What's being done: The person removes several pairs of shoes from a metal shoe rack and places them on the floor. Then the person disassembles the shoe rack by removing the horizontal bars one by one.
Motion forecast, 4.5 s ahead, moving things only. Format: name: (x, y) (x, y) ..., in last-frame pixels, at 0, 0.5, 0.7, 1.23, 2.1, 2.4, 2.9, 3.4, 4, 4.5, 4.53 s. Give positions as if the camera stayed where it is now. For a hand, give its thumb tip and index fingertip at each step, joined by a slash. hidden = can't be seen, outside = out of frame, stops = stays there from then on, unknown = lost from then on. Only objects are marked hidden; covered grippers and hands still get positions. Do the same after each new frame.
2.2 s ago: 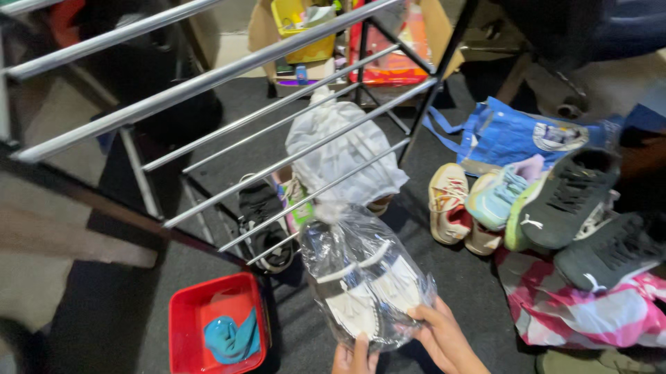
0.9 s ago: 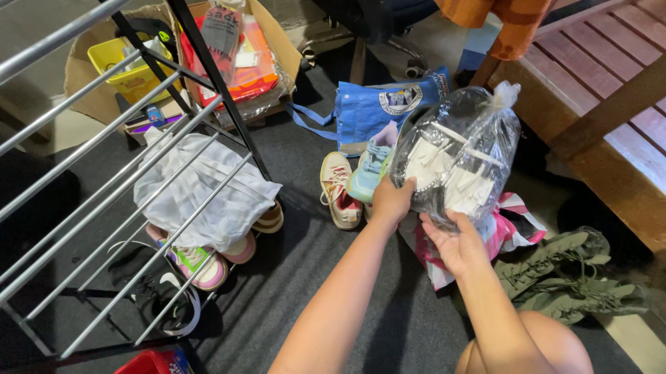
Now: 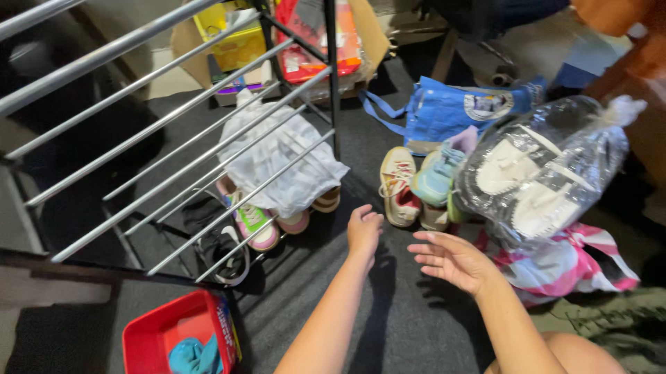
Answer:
tied white plastic bag: (279, 158) (279, 158) (271, 168) (268, 174) (364, 209) (388, 202) (395, 135) (383, 159) (372, 177) stops
red plastic tub with blue cloth: (180, 336) (180, 336) (180, 336) (180, 336) (180, 336) (180, 336) (180, 336) (180, 336) (180, 336) (163, 365) (162, 367)
left hand: (380, 217)/(372, 207) (276, 200)/(264, 201) (258, 190)/(231, 198) (260, 191)/(246, 181) (350, 233)/(331, 210) (376, 226)/(349, 207) (385, 160)/(351, 143) (350, 224)/(349, 214) (213, 302)/(214, 298) (122, 369)/(106, 369) (122, 371)/(109, 372)
right hand: (434, 235)/(418, 237) (325, 189)/(333, 170) (304, 184)/(313, 151) (296, 183)/(311, 173) (389, 231)/(397, 211) (418, 222)/(437, 198) (397, 170)/(417, 149) (383, 191)/(395, 170) (304, 234)/(298, 215) (267, 239)/(258, 230) (267, 238)/(259, 230)

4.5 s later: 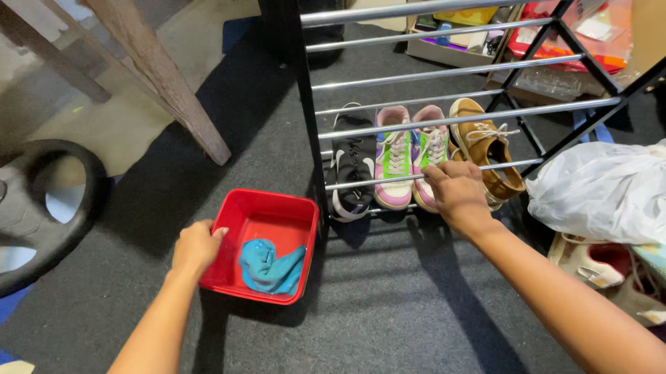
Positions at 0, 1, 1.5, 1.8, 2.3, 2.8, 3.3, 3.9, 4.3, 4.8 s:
red plastic tub with blue cloth: (260, 246) (230, 244) stops
pair of black Nike sneakers: (352, 163) (352, 163) (352, 163) (341, 169) (347, 169) (343, 176) (351, 200) (398, 256) (489, 312) (588, 245)
left hand: (225, 228)/(214, 222) (188, 230)/(173, 225) (335, 216)/(324, 205) (330, 204)/(330, 202) (345, 207)/(327, 208) (340, 221)/(345, 221) (334, 227)/(325, 223) (402, 293)/(404, 290) (476, 361)/(463, 329) (478, 300)/(453, 277)
right hand: (429, 187)/(425, 173) (418, 200)/(409, 191) (422, 249)/(420, 230) (401, 243)/(404, 235) (360, 216)/(364, 211) (361, 208)/(354, 211) (364, 234)/(355, 232) (427, 288)/(416, 273) (498, 353)/(471, 343) (571, 281)/(552, 274)

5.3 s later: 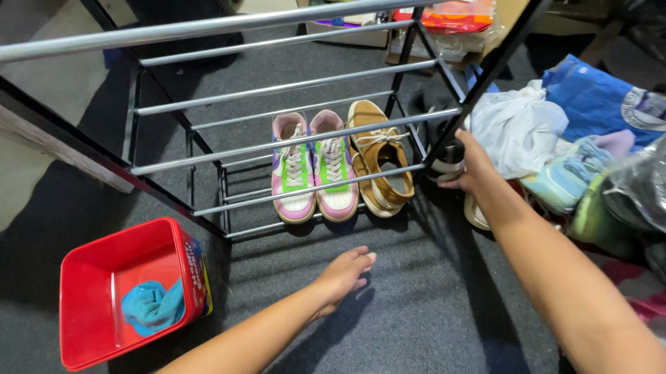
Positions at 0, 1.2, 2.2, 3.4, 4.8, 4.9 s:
pair of black Nike sneakers: (441, 130) (408, 144) stops
pair of brown lace-up shoes: (380, 158) (380, 161) (383, 224) (439, 258) (475, 140) (475, 140)
left hand: (373, 256)/(368, 249) (335, 218)/(338, 221) (376, 242)/(335, 230) (404, 299)/(377, 269) (353, 216)/(339, 205) (332, 214)/(318, 204)
right hand: (456, 131)/(447, 142) (406, 177)/(404, 193) (389, 265)/(381, 261) (431, 302)/(416, 294) (387, 204)/(384, 208) (374, 204)/(373, 205)

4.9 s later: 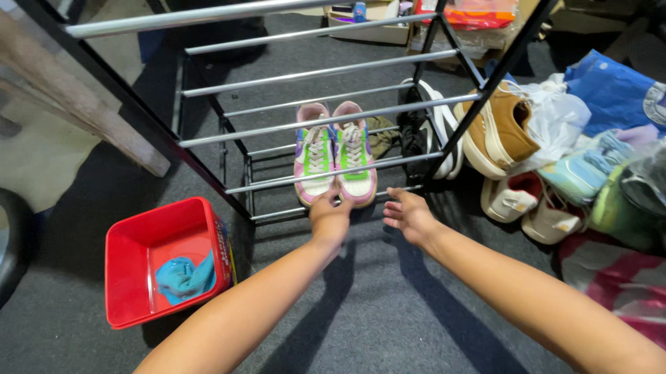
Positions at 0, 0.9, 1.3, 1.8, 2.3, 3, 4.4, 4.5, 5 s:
pink, green and white sneaker: (314, 154) (309, 156) (315, 176) (330, 220) (357, 245) (441, 207) (544, 105) stops
pink, green and white sneaker: (354, 153) (349, 155) (358, 173) (374, 208) (406, 237) (513, 205) (581, 138) stops
left hand: (351, 199)/(338, 190) (311, 188)/(311, 188) (323, 211)/(323, 207) (332, 259)/(335, 256) (353, 284)/(354, 280) (418, 252)/(405, 236) (462, 194)/(460, 181) (429, 219)/(429, 208) (285, 244)/(294, 236)
right hand: (392, 192)/(390, 194) (366, 179)/(374, 181) (372, 205)/(371, 207) (390, 241)/(384, 241) (422, 276)/(413, 273) (511, 263)/(503, 243) (510, 211)/(507, 212) (492, 212)/(489, 214) (319, 251)/(316, 251)

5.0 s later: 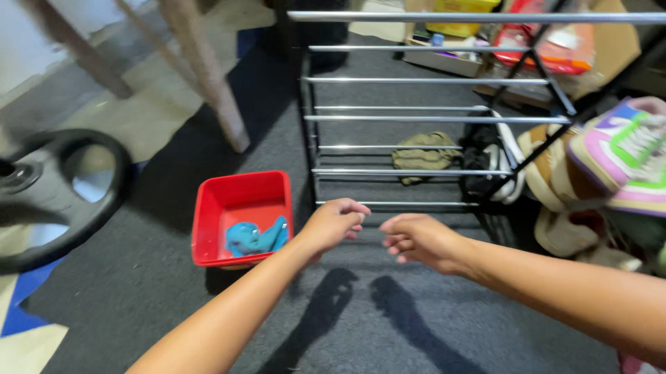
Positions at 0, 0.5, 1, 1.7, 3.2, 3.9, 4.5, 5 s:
red plastic tub with blue cloth: (242, 219) (242, 219) (248, 217) (167, 256) (177, 248) stops
metal shoe rack: (427, 104) (427, 104) (427, 104) (427, 104) (411, 117) (378, 163) (376, 168) (373, 167)
olive green cloth cap: (425, 156) (425, 156) (425, 156) (425, 156) (425, 156) (425, 156) (418, 149) (443, 149)
left hand: (361, 215)/(368, 212) (192, 212)/(181, 203) (200, 233)/(198, 227) (116, 281)/(121, 272) (301, 128)/(309, 143) (271, 163)/(281, 181) (264, 175)/(270, 194) (261, 177)/(268, 194)
right hand: (390, 227)/(384, 229) (299, 220)/(309, 214) (290, 224)/(283, 223) (210, 258)/(208, 247) (519, 154)/(518, 148) (512, 180)/(503, 186) (453, 176)/(451, 160) (467, 163)/(470, 155)

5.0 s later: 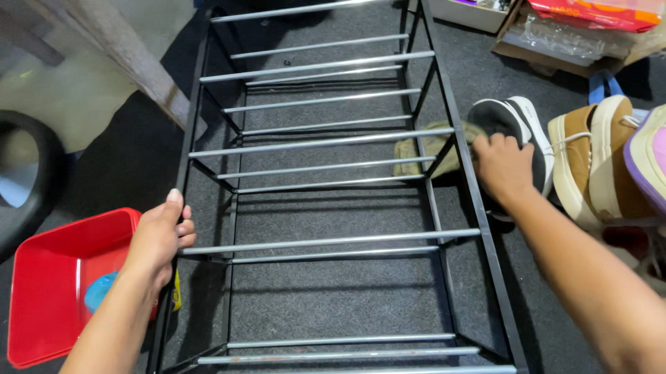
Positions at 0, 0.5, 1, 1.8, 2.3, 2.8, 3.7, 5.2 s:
metal shoe rack: (325, 187) (340, 177) (348, 185) (354, 178) (353, 176) (352, 169) (337, 164) (338, 158)
olive green cloth cap: (437, 150) (621, 58) (580, 147) stops
left hand: (176, 192)/(188, 216) (203, 178)/(218, 199) (167, 219)/(166, 202) (568, 338)/(555, 333) (576, 352)/(559, 340) (503, 296)/(495, 297) (495, 331)/(486, 306) (441, 315)/(431, 295)
right hand: (475, 158)/(481, 146) (602, 109)/(615, 114) (548, 193)/(546, 185) (564, 302)/(556, 321) (560, 301)/(546, 323) (573, 308)/(558, 325) (509, 339)/(512, 324) (470, 322)/(477, 320)

